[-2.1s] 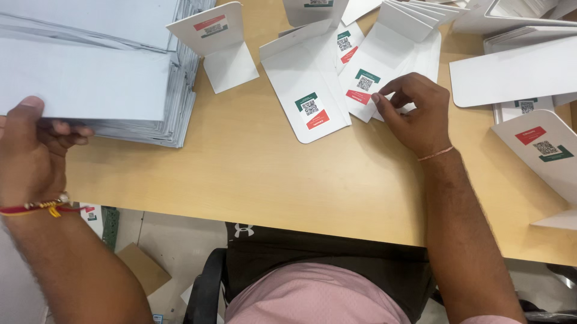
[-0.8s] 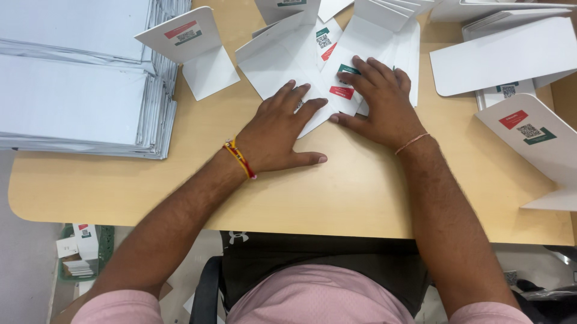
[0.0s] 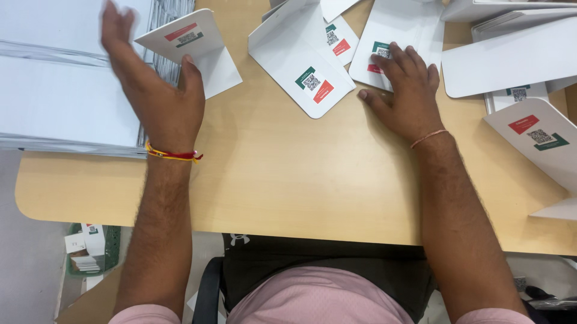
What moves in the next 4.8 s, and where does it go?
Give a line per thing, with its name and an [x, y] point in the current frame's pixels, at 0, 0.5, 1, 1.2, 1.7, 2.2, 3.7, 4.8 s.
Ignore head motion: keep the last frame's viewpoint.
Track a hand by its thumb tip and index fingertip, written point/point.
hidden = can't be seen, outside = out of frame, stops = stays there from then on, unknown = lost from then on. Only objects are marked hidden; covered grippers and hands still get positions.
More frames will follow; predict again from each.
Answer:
white L-shaped QR code stand: [189, 43] [270, 37] [273, 45] [259, 47] [288, 100] [344, 102] [262, 124] [300, 144]
white L-shaped QR code stand: [296, 61] [296, 61] [323, 65] [334, 58] [348, 56] [348, 56] [355, 62] [304, 142]
white L-shaped QR code stand: [389, 36] [385, 38] [398, 50] stops
left hand: [185, 63]/[124, 18] [261, 37]/[257, 34] [261, 65]/[253, 57] [248, 74]/[245, 56] [272, 70]/[264, 75] [270, 83]/[283, 72] [231, 67]/[242, 63] [284, 85]/[304, 82]
right hand: [363, 97]/[375, 60] [375, 85]/[373, 68] [317, 121]/[337, 75] [341, 108]/[356, 69] [410, 72]/[346, 84] [354, 120]/[351, 72] [373, 91]/[371, 87] [324, 221]/[297, 136]

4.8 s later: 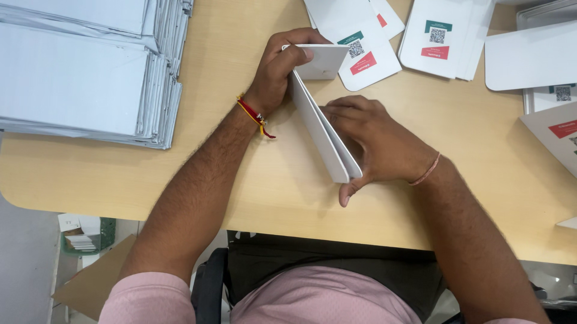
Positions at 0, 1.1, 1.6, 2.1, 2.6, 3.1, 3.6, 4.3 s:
white L-shaped QR code stand: [316, 126] [313, 117] [311, 110] [314, 104] [314, 120] [317, 122] [319, 120] [316, 115]
white L-shaped QR code stand: [350, 36] [371, 26] [379, 76] [327, 96] hidden hidden hidden hidden
white L-shaped QR code stand: hidden [329, 9] [329, 9] [329, 9] [329, 9] [329, 9] [329, 9] [425, 97]
left hand: [305, 58]/[328, 55] [293, 50]/[310, 47] [280, 42]/[296, 40] [297, 29]/[300, 39] [301, 54]/[312, 48] [302, 56]/[311, 51] [302, 52]/[310, 49] [307, 50]/[313, 48]
right hand: [342, 211]/[317, 117] [389, 67]/[394, 61] [415, 117]/[424, 124] [353, 134]/[345, 117] [367, 93]/[347, 93] [397, 4]/outside outside [472, 113]/[502, 89]

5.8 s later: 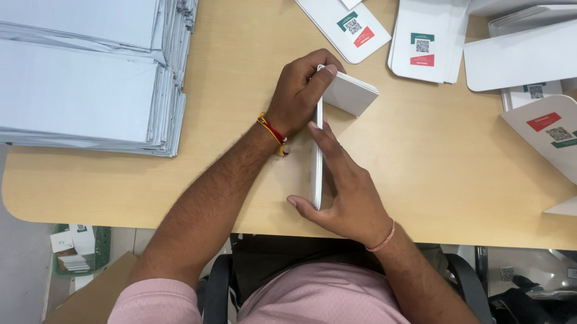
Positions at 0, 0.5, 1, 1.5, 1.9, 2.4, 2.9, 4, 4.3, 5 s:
white L-shaped QR code stand: [316, 144] [318, 131] [314, 127] [321, 123] [319, 121] [318, 119] [317, 120] [318, 110] stops
white L-shaped QR code stand: [424, 31] [424, 31] [413, 34] [422, 66] [356, 118] [326, 116] hidden hidden hidden hidden
white L-shaped QR code stand: hidden hidden hidden [416, 29] [416, 29] [416, 29] [416, 29] [414, 45] [429, 63] [333, 107]
left hand: [331, 70]/[336, 80] [316, 57]/[322, 70] [308, 50]/[313, 64] [306, 49]/[308, 63] [301, 39]/[312, 57] [297, 35]/[315, 55] [311, 54]/[310, 58] [307, 38]/[308, 46] [306, 39]/[306, 49] [297, 35]/[306, 45]
right hand: [291, 201]/[315, 122] [392, 96]/[401, 86] [385, 85]/[425, 55] [426, 101]/[417, 105] [375, 166]/[373, 166] [332, 189]/[337, 116] [387, 100]/[380, 99] [403, 91]/[421, 55] [440, 103]/[452, 84] [349, 156]/[342, 106]

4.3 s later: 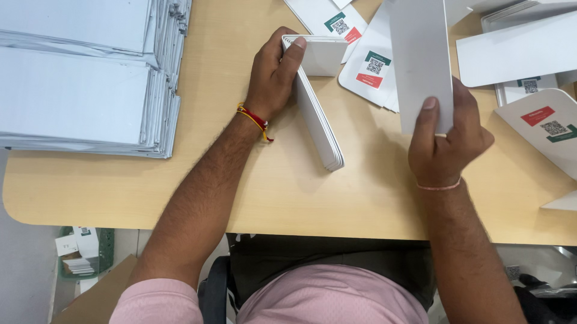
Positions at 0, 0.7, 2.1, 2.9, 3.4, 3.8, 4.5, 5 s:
white L-shaped QR code stand: [313, 112] [314, 109] [311, 115] [313, 106] [306, 100] [309, 98] [308, 99] [310, 104]
white L-shaped QR code stand: [422, 61] [328, 108] hidden hidden hidden hidden hidden hidden
white L-shaped QR code stand: [378, 54] [378, 54] [395, 48] [430, 57] [332, 90] [324, 92] hidden hidden
white L-shaped QR code stand: hidden hidden hidden [386, 71] [386, 71] [386, 71] [386, 71] [394, 60]
left hand: [301, 41]/[301, 51] [291, 38]/[301, 47] [310, 58]/[303, 48] [302, 50]/[291, 33] [279, 31]/[281, 31] [302, 41]/[283, 32] [299, 49]/[284, 29] [309, 56]/[293, 35]
right hand: [434, 100]/[445, 82] [345, 156]/[337, 106] [378, 90]/[386, 62] [438, 105]/[430, 105] [360, 135]/[362, 128] [338, 150]/[341, 134] [356, 113]/[356, 98] [363, 103]/[410, 57]

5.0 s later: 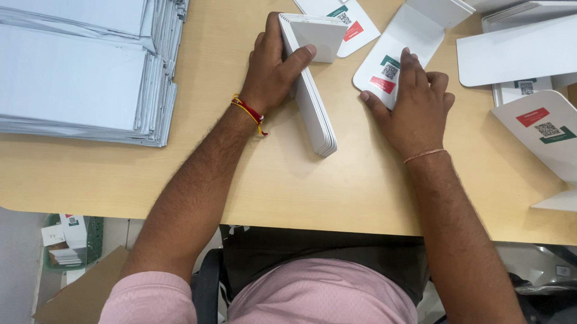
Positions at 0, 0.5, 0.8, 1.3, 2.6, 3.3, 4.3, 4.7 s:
white L-shaped QR code stand: [398, 54] [422, 37] [430, 50] [376, 86] [315, 97] hidden hidden hidden
white L-shaped QR code stand: hidden [387, 26] [387, 26] [387, 26] [387, 26] [394, 7] [440, 38] [445, 51]
white L-shaped QR code stand: hidden hidden hidden hidden hidden hidden [396, 41] [384, 42]
left hand: [311, 50]/[295, 28] [311, 50]/[294, 31] [310, 50]/[293, 31] [308, 40]/[296, 27] [307, 51]/[296, 26] [302, 54]/[290, 28] [300, 46]/[279, 1] [299, 47]/[301, 11]
right hand: [362, 100]/[410, 55] [396, 91]/[415, 61] [426, 102]/[453, 67] [409, 131]/[424, 105] [327, 167]/[321, 109] [342, 46]/[367, 2] [449, 82]/[466, 49] [456, 92]/[471, 70]

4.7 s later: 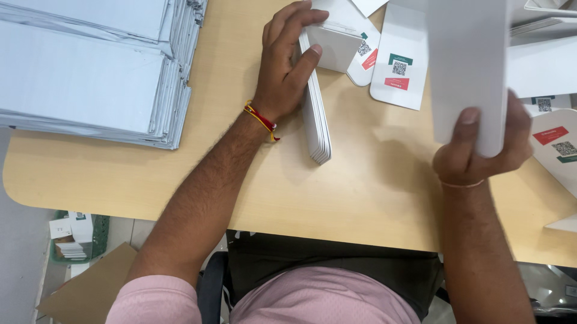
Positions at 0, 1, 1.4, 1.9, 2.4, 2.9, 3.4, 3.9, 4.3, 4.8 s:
white L-shaped QR code stand: [469, 67] [332, 110] hidden hidden hidden hidden hidden hidden hidden hidden
white L-shaped QR code stand: [401, 54] [401, 54] [401, 54] [401, 54] [407, 56] [436, 68] [361, 103] [333, 100] [325, 109] hidden
left hand: [315, 55]/[318, 18] [323, 78]/[333, 12] [314, 84]/[335, 41] [314, 81]/[339, 24] [317, 81]/[340, 25] [314, 82]/[337, 25] [337, 69]/[316, 3] [339, 80]/[316, 11] [321, 89]/[312, 9] [315, 86]/[346, 30]
right hand: [475, 107]/[492, 86] [321, 177]/[335, 85] [319, 183]/[322, 90] [347, 133]/[339, 92] [370, 95]/[419, 59] [444, 83]/[447, 75] [381, 139]/[382, 103] [321, 165]/[347, 97] [317, 176]/[321, 97] [359, 112]/[365, 78]

